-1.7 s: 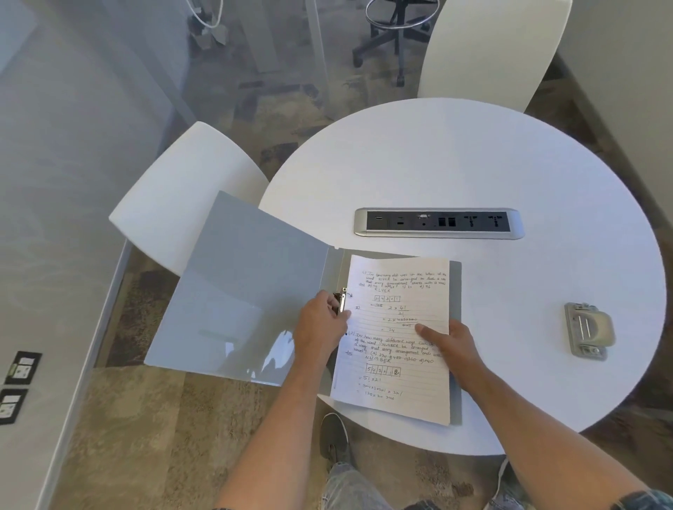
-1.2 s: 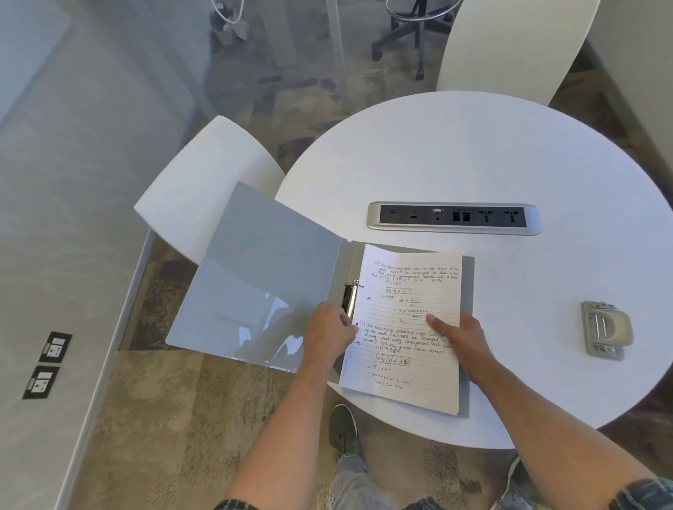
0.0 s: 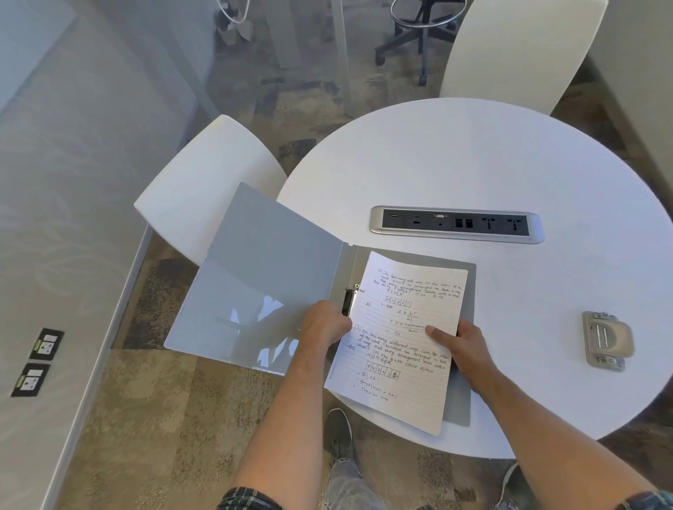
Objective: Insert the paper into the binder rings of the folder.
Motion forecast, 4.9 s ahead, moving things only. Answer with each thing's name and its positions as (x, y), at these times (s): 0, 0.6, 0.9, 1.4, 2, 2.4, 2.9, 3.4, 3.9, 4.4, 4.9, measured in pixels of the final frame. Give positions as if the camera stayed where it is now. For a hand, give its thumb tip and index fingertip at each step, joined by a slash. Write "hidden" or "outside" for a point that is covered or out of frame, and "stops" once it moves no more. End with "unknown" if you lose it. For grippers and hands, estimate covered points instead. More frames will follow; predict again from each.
gray ring binder folder: (340, 303) (340, 303) (340, 303) (340, 303) (340, 303) (340, 303) (344, 303) (361, 313) (364, 318) (374, 318) (371, 329)
handwritten paper sheets: (401, 336) (405, 333) (404, 334) (403, 335) (405, 330) (405, 330) (407, 333) (438, 326) (438, 324) (442, 332) (434, 339)
left hand: (340, 330)/(337, 327) (355, 337)/(348, 330) (359, 334)/(354, 331) (363, 330)/(355, 328) (359, 328)/(338, 341) (366, 326)/(340, 340) (364, 324)/(342, 327) (387, 341)/(377, 339) (398, 334)/(378, 343) (405, 342)/(390, 346) (430, 320)/(435, 338)
right hand: (427, 332)/(428, 319) (432, 327)/(438, 310) (434, 330)/(438, 315) (443, 328)/(460, 310) (370, 354)/(356, 319) (374, 360)/(364, 316) (380, 363)/(364, 308) (435, 350)/(450, 317) (460, 359)/(505, 339) (477, 360)/(491, 341) (444, 355)/(433, 333)

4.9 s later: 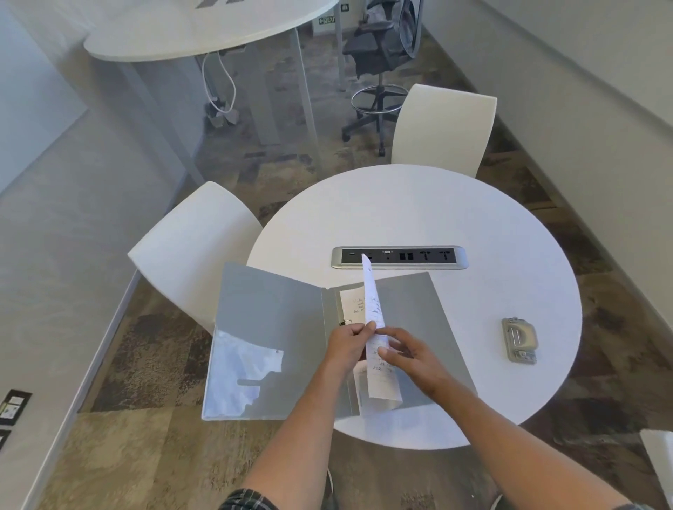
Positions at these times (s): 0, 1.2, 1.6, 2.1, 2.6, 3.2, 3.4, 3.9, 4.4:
handwritten paper sheets: (374, 339) (387, 339) (358, 344) (344, 346) (329, 342) (328, 344) (325, 344) (310, 342) (301, 353)
left hand: (372, 325)/(378, 341) (356, 333)/(358, 341) (277, 337)/(276, 341) (287, 337)/(302, 327) (315, 322)/(316, 329) (310, 324)/(311, 328) (300, 326)/(302, 327) (278, 329)/(279, 334) (257, 349)/(246, 343)
right hand: (378, 346)/(373, 333) (405, 341)/(403, 346) (432, 348)/(430, 360) (371, 332)/(375, 346) (315, 345)/(316, 352) (309, 348)/(317, 338) (316, 347)/(317, 345) (296, 351)/(306, 334) (338, 381)/(338, 348)

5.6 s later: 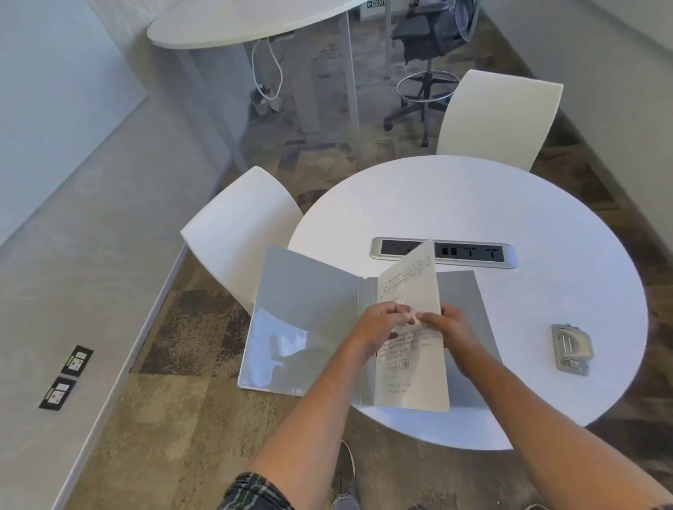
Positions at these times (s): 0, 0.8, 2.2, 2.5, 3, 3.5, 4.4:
handwritten paper sheets: (410, 331) (435, 334) (431, 341) stops
left hand: (410, 318)/(414, 323) (389, 364)/(394, 352) (380, 336)/(375, 345) (380, 342)/(372, 343) (377, 341)/(377, 343) (383, 327)/(379, 320) (387, 337)/(381, 329)
right hand: (417, 316)/(413, 313) (455, 313)/(459, 305) (408, 356)/(382, 331) (408, 357)/(388, 328) (408, 365)/(391, 321) (413, 363)/(390, 324) (379, 350)/(391, 338)

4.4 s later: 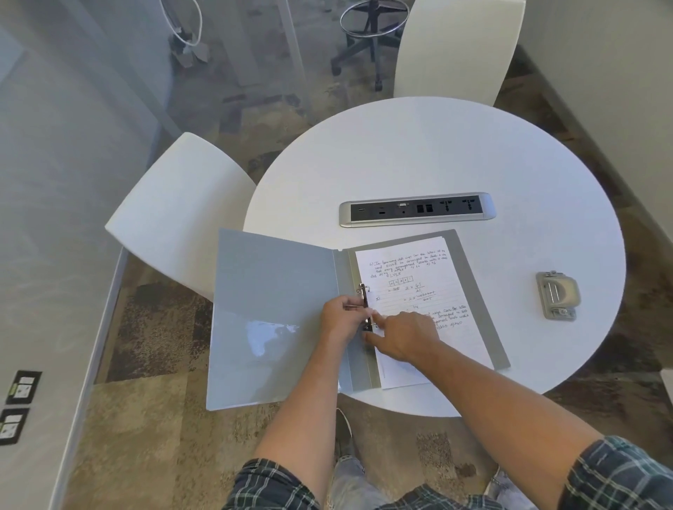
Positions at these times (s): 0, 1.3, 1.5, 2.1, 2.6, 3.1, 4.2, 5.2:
left hand: (371, 316)/(363, 306) (377, 317)/(376, 317) (378, 318)/(375, 320) (366, 321)/(370, 318) (375, 321)/(368, 316) (376, 308)/(364, 313) (374, 310)/(368, 310) (363, 327)/(368, 322)
right hand: (365, 332)/(375, 314) (391, 314)/(369, 283) (380, 297)/(376, 293) (364, 320)/(367, 303) (365, 332)/(370, 302) (373, 323)/(373, 294) (377, 318)/(367, 296) (375, 324)/(373, 303)

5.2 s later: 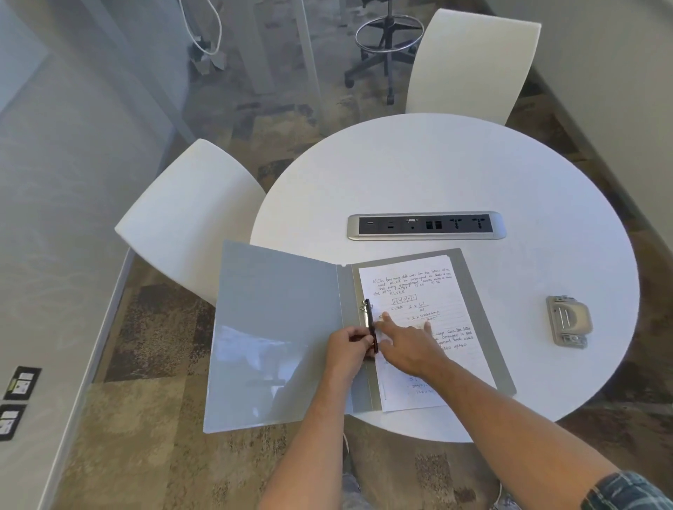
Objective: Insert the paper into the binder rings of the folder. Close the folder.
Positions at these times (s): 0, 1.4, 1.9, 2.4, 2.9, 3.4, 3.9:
gray ring binder folder: (350, 324) (350, 324) (350, 324) (350, 324) (352, 322) (426, 305) (445, 329)
left hand: (368, 342)/(372, 338) (370, 345)/(379, 343) (366, 352)/(375, 348) (365, 344)/(374, 336) (270, 301)/(218, 295) (422, 350)/(425, 298) (424, 388)/(415, 320)
right hand: (380, 340)/(378, 318) (383, 359)/(388, 317) (376, 346)/(381, 299) (378, 342)/(388, 312) (383, 346)/(385, 303) (466, 299)/(450, 308) (490, 361)/(508, 337)

